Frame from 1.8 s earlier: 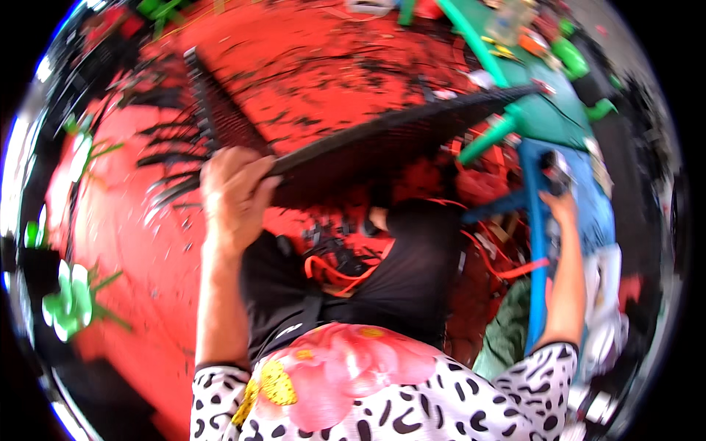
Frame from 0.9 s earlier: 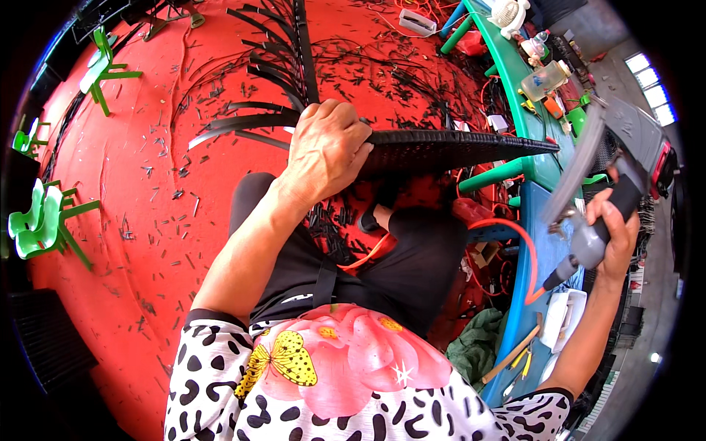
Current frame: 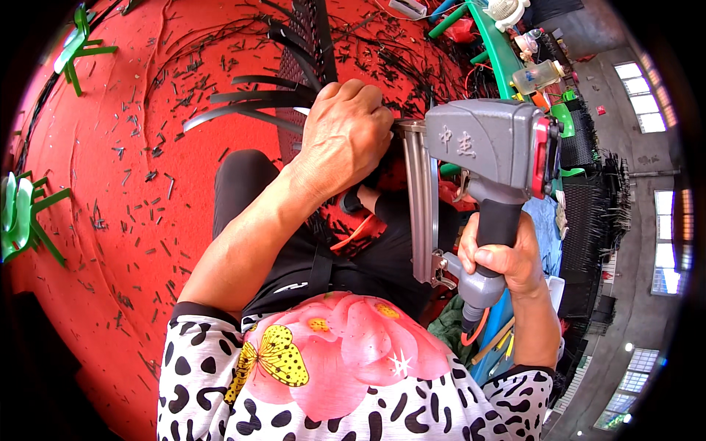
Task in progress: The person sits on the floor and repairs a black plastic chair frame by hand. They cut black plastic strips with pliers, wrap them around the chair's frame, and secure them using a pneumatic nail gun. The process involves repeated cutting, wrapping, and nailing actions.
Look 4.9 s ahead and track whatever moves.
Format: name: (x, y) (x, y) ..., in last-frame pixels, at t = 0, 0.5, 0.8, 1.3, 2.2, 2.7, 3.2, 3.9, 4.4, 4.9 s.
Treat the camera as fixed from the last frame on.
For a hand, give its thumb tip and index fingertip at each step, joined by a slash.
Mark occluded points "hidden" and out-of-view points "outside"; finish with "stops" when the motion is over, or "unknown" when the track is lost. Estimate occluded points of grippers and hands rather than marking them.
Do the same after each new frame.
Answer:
black woven chair frame: (359, 123) (358, 128) (362, 129) (420, 146) (402, 113) (408, 117) (399, 116) (409, 118) (412, 122) (433, 146)
gray pneumatic nail gun: (485, 179) (485, 180) (484, 177) (544, 225) (536, 232) stops
yellow-handled cutting pliers: hidden hidden hidden hidden (497, 340) (501, 299) (480, 128) (479, 112) hidden hidden
left hand: (385, 135)/(384, 120) (385, 140)/(386, 125) (384, 136)/(388, 117) (363, 123)/(378, 89) (288, 38)/(293, 6) (364, 63)/(365, 39) (368, 72)/(365, 70) (384, 103)/(375, 97) (362, 141)/(397, 73) (367, 181)/(410, 119)
right hand: (478, 256)/(475, 248) (482, 254)/(473, 240) (483, 246)/(476, 237) (544, 221)/(544, 216) (509, 332)/(520, 335) (526, 350)/(532, 348) (449, 153)/(478, 118) (439, 126)/(463, 112) (527, 314)/(529, 320) (451, 192)/(468, 161)

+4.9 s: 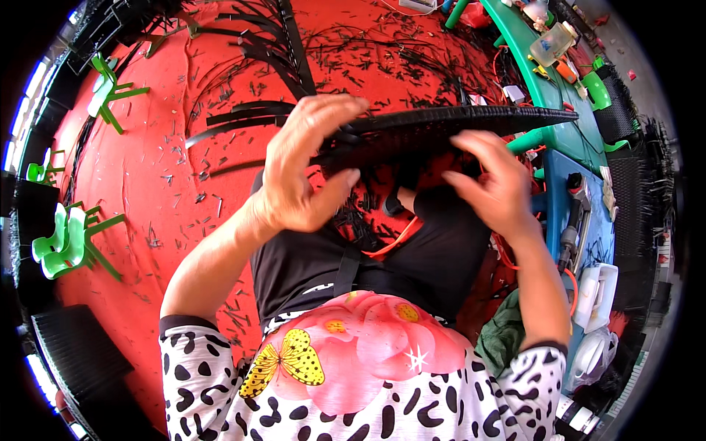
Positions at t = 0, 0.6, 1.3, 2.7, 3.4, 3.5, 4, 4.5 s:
black woven chair frame: (397, 132) (404, 136) (410, 142) (409, 148) (413, 148) (406, 147) (386, 145) (402, 150)
left hand: (347, 176)/(362, 113) (376, 172)/(388, 156) (356, 198)/(378, 185) (358, 175)/(377, 131) (324, 192)/(330, 180) (324, 195)/(329, 179) (302, 110)/(305, 117) (349, 80)/(350, 86)
right hand: (456, 178)/(466, 143) (379, 121)/(379, 121) (378, 143)/(363, 122) (381, 115)/(353, 113) (363, 118)/(348, 105) (363, 118)/(346, 107) (364, 114)/(349, 109) (358, 125)/(351, 121)

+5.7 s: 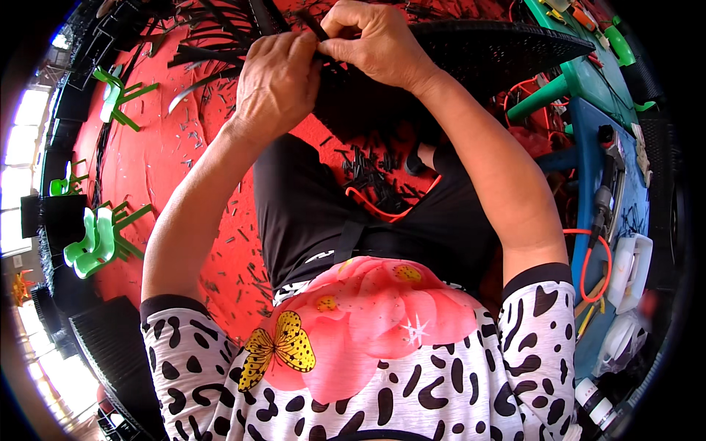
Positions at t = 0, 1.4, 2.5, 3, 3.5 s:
black woven chair frame: (386, 97) (367, 123) (392, 101) (388, 87) (381, 85)
left hand: (310, 62)/(310, 44) (379, 129)/(356, 123) (351, 119)/(363, 92) (337, 105)/(352, 79) (336, 107)/(351, 75)
right hand: (323, 46)/(333, 39) (359, 78)/(382, 106) (350, 67)/(341, 52) (356, 52)/(343, 49) (352, 67)/(340, 72)

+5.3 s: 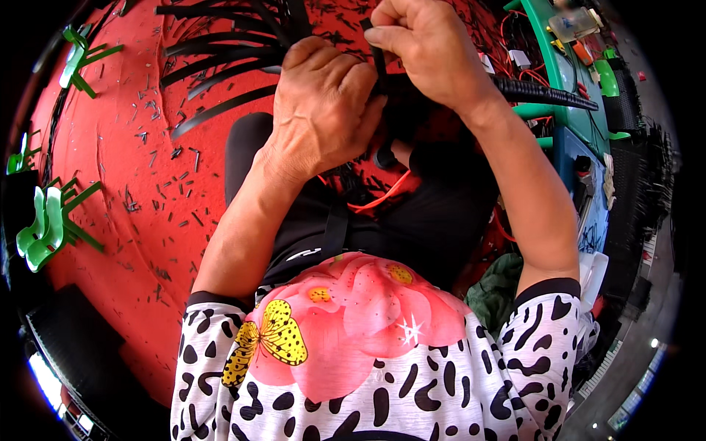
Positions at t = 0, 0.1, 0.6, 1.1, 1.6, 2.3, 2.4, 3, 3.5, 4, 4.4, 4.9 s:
black woven chair frame: (397, 90) (400, 82) (407, 92) (456, 96) (402, 83) (382, 81) (389, 81) (455, 85) (407, 77) (398, 71) (380, 75) (381, 80)
gray pneumatic nail gun: (584, 182) (584, 182) (584, 182) (584, 182) (584, 182) (584, 182) (584, 182) (576, 200) (586, 202) (574, 149) (506, 120) (479, 116)
left hand: (374, 97)/(372, 74) (373, 91)/(373, 66) (371, 101)/(379, 74) (365, 78)/(374, 56) (361, 81)/(363, 60) (361, 92)/(374, 63) (364, 92)/(377, 62) (343, 73)/(356, 50) (359, 78)/(360, 53) (377, 77)/(377, 59) (379, 80)/(380, 63) (379, 86)/(382, 68)
right hand: (373, 34)/(383, 36) (366, 30)/(379, 34) (353, 51)/(356, 55) (539, 106)/(547, 104) (417, 93)/(433, 60) (376, 86)/(397, 71) (383, 88)/(402, 70) (572, 177)/(589, 184) (575, 197)/(581, 204) (565, 219)/(555, 168) (517, 211)/(508, 195) (518, 205)/(512, 206)

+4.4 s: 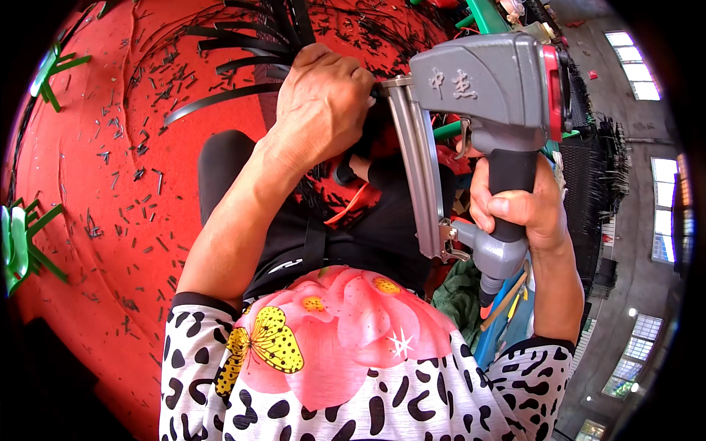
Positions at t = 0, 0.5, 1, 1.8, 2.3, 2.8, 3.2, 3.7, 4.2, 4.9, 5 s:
black woven chair frame: (364, 94) (365, 98) (374, 92) (407, 96) (390, 85) (409, 95) (381, 98) (365, 101) (367, 103) (377, 107) (375, 110)
gray pneumatic nail gun: (491, 132) (454, 126) (504, 144) (559, 207) (529, 183) stops
yellow-handled cutting pliers: (516, 301) (516, 301) (516, 301) (516, 301) (516, 301) (515, 314) (556, 234) (419, 100) (404, 94) (520, 298) hidden
left hand: (363, 98)/(365, 82) (362, 103)/(367, 87) (358, 101)/(366, 75) (291, 64)/(297, 47) (261, 35)/(269, 3) (323, 55)/(330, 13) (334, 82)/(350, 11) (343, 101)/(353, 27) (342, 100)/(353, 23) (342, 111)/(364, 61) (342, 113)/(365, 65)
right hand: (494, 200)/(483, 190) (494, 196)/(487, 198) (499, 195)/(490, 189) (524, 188)/(532, 191) (535, 258)/(542, 255) (511, 305)/(519, 298) (547, 230)/(553, 210) (420, 118)/(429, 87) (412, 101)/(421, 81) (515, 292)/(520, 293) (509, 299)/(513, 303)

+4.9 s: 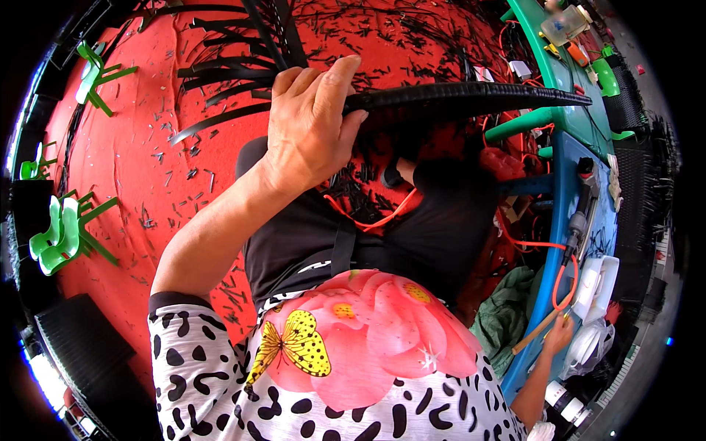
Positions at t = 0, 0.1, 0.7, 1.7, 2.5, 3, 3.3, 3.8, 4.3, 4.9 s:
black woven chair frame: (386, 105) (384, 108) (377, 148) (350, 141) (346, 141) (350, 144) (350, 143) (354, 141) (352, 144) (363, 152)
left hand: (354, 112)/(359, 58) (355, 113)/(361, 62) (362, 187)/(377, 183) (307, 206)/(313, 190) (331, 183)/(340, 160) (333, 205)/(343, 191) (337, 204)/(342, 191) (338, 202)/(342, 186) (335, 207)/(340, 191) (320, 176)/(335, 162)
right hand: (561, 313)/(565, 315) (554, 320)/(558, 325) (528, 241)/(542, 222) (375, 151)/(370, 135) (375, 151)/(366, 133) (377, 169)/(373, 156) (376, 177)/(369, 166) (376, 174)/(366, 160) (373, 171)/(365, 161) (412, 146)/(398, 133)

